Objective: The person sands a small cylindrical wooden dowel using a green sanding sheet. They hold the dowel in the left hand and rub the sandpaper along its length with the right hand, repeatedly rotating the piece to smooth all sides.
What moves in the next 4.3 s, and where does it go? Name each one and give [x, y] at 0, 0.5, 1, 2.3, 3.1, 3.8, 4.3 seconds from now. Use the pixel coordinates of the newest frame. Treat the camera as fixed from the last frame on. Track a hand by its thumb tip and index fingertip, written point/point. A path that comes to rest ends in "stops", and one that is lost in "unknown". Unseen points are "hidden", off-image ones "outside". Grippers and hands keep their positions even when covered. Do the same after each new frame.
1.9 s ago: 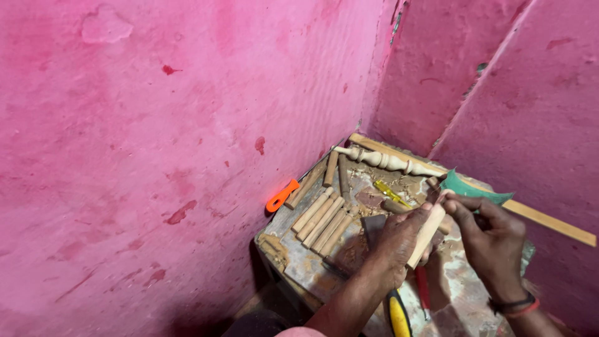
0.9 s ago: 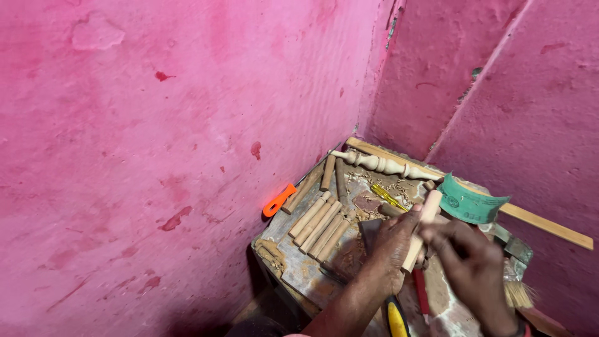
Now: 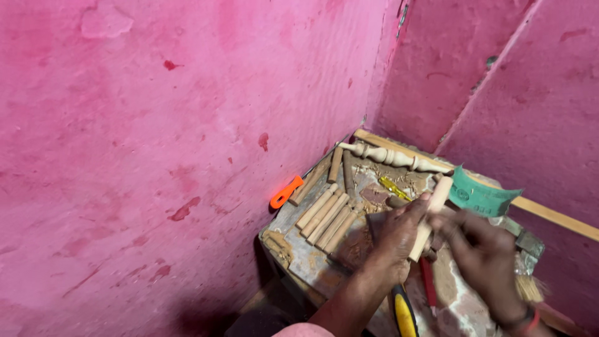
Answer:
right hand: [436, 224]/[435, 218] [447, 211]/[446, 201] [439, 215]/[439, 213] [433, 222]/[430, 213] [437, 224]/[436, 218] [439, 215]/[438, 211] [449, 208]/[445, 204]

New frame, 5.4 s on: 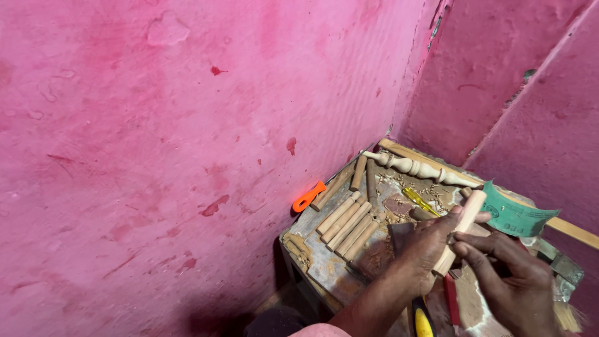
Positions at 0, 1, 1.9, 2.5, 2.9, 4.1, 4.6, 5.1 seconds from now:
right hand: [470, 243]/[467, 234] [483, 221]/[483, 213] [476, 235]/[474, 228] [474, 236]/[473, 228] [475, 233]/[476, 227] [474, 230]/[472, 223] [487, 217]/[487, 208] [483, 227]/[482, 222]

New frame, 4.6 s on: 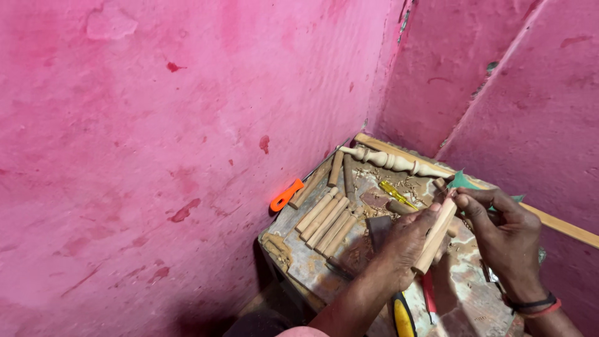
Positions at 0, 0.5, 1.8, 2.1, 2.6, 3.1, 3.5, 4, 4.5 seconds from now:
pale thick wooden dowel: [436, 232] [436, 230] [424, 225] [428, 233] [432, 228] [436, 235] [435, 235] [434, 230] [432, 224]
left hand: [435, 204]/[450, 218] [432, 203]/[449, 216] [418, 202]/[433, 209] [427, 206]/[441, 212] [426, 205]/[440, 208] [438, 203]/[452, 216] [437, 203]/[451, 212] [429, 203]/[445, 210] [422, 200]/[438, 207]
right hand: [459, 206]/[459, 197] [455, 216]/[455, 211] [433, 227]/[429, 219] [445, 222]/[443, 219] [445, 221]/[443, 217] [457, 213]/[456, 206] [458, 214]/[456, 206] [449, 225]/[447, 218] [438, 243]/[434, 235]

